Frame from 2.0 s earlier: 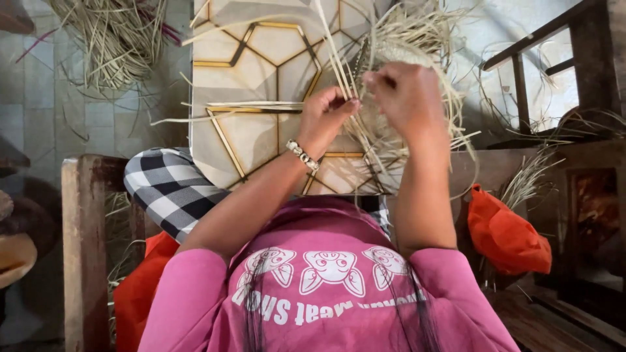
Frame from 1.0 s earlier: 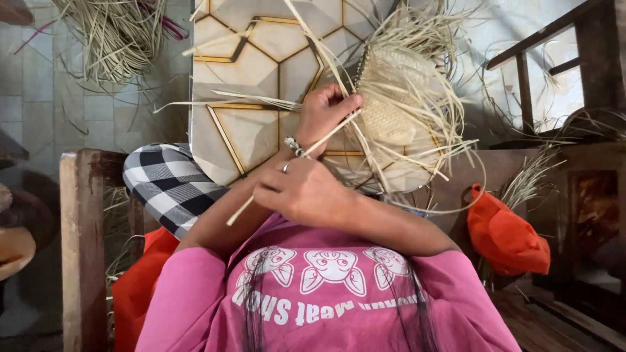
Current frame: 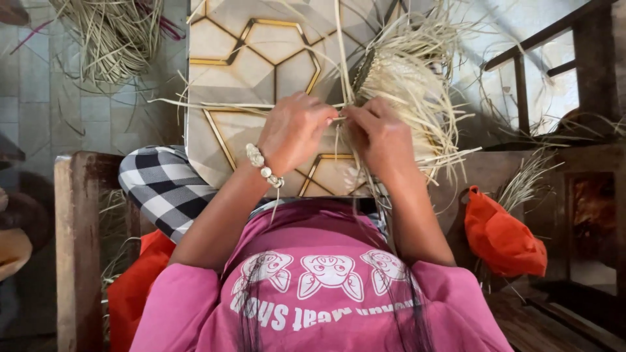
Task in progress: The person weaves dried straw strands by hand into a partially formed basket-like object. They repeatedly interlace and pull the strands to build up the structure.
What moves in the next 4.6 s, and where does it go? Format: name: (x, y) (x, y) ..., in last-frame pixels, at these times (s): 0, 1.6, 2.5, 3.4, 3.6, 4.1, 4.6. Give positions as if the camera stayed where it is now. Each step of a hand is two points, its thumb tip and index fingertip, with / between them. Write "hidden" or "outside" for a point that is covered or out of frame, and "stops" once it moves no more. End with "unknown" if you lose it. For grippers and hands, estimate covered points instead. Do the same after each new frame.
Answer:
partly woven straw basket: (393, 90) (406, 95) (406, 95) (406, 95) (406, 95) (399, 95) (397, 95)
left hand: (330, 120)/(332, 121) (334, 172)/(322, 95) (359, 181)/(345, 112) (349, 135)/(364, 124) (371, 125)/(361, 116) (353, 120)/(345, 112) (360, 128)/(355, 115)
right hand: (351, 120)/(344, 115) (360, 169)/(362, 159) (373, 168)/(371, 149) (424, 134)/(408, 139) (386, 135)/(387, 128) (397, 156)/(403, 156) (364, 127)/(361, 132)

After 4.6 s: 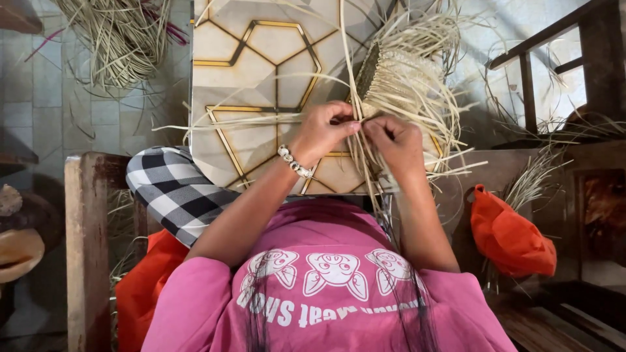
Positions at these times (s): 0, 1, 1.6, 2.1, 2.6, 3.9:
left hand: (361, 125)/(356, 112) (363, 121)/(353, 125) (355, 114)/(357, 115) (357, 114)/(358, 110) (358, 116)/(360, 113) (354, 117)/(355, 116)
right hand: (365, 124)/(362, 128) (361, 112)/(359, 114) (369, 118)/(368, 116) (363, 123)/(362, 124) (374, 122)/(379, 118) (363, 149)/(363, 145)

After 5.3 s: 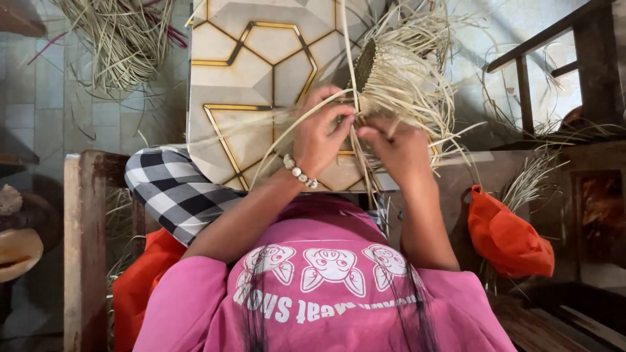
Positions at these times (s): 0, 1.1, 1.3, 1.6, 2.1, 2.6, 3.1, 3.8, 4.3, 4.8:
partly woven straw basket: (394, 85) (393, 92) (392, 90) (385, 91) (393, 96) (390, 93) (391, 89) (386, 90) stops
right hand: (357, 127)/(361, 121) (352, 137)/(353, 136) (358, 135)/(354, 132) (336, 186)/(345, 175) (332, 199)/(345, 173) (430, 232)/(414, 194) (359, 136)/(363, 131) (365, 109)/(369, 97) (347, 112)/(348, 105) (359, 116)/(364, 111)

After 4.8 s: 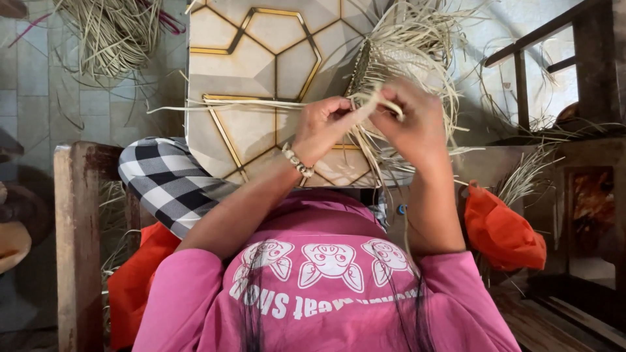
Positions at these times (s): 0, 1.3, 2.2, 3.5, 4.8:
partly woven straw basket: (393, 81) (395, 87) (396, 88) (389, 93) (395, 90)
left hand: (360, 113)/(357, 110) (361, 119)/(355, 115) (362, 123)/(358, 122) (340, 108)/(347, 106) (348, 108)/(348, 110)
right hand: (369, 110)/(375, 105) (363, 95)/(356, 98) (369, 97)/(362, 91) (349, 170)/(348, 167) (381, 121)/(380, 114)

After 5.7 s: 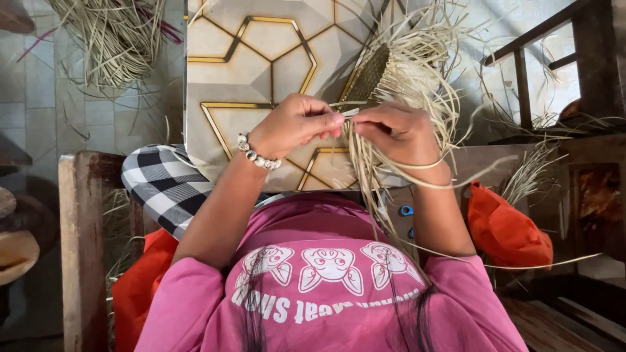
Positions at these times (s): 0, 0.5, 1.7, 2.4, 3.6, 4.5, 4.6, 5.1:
partly woven straw basket: (389, 90) (385, 86) (389, 102) (386, 97) (390, 93) (383, 101) stops
left hand: (343, 118)/(341, 132) (328, 90)/(329, 73) (354, 110)/(333, 115) (342, 125)/(358, 117) (345, 120)/(345, 116) (354, 140)/(349, 141) stops
right hand: (355, 125)/(355, 117) (388, 108)/(386, 113) (282, 215)/(274, 205) (387, 130)/(382, 124) (363, 123)/(360, 120) (354, 122)/(357, 123) (355, 124)/(358, 123) (349, 127)/(350, 130)

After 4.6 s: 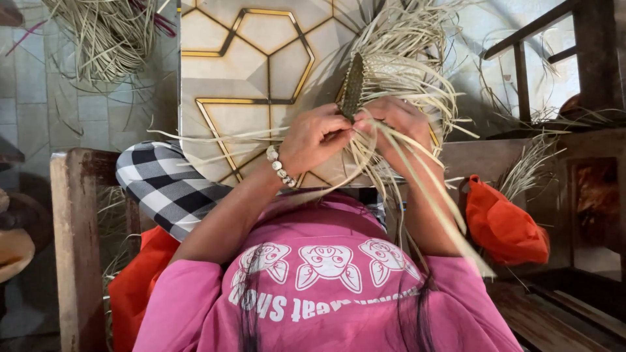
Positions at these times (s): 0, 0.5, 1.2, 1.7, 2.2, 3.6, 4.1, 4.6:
left hand: (353, 134)/(349, 135) (351, 136)/(346, 134) (350, 129)/(351, 133) (346, 128)/(345, 131) (347, 127)/(343, 128) (341, 120)/(339, 120) (329, 112)/(325, 114) (324, 57)/(330, 64)
right hand: (355, 121)/(358, 120) (348, 123)/(350, 127) (361, 133)/(356, 130) (362, 140)/(355, 136) (358, 117)/(360, 118) (353, 126)/(353, 126) (333, 148)/(339, 143) (329, 156)/(334, 158)

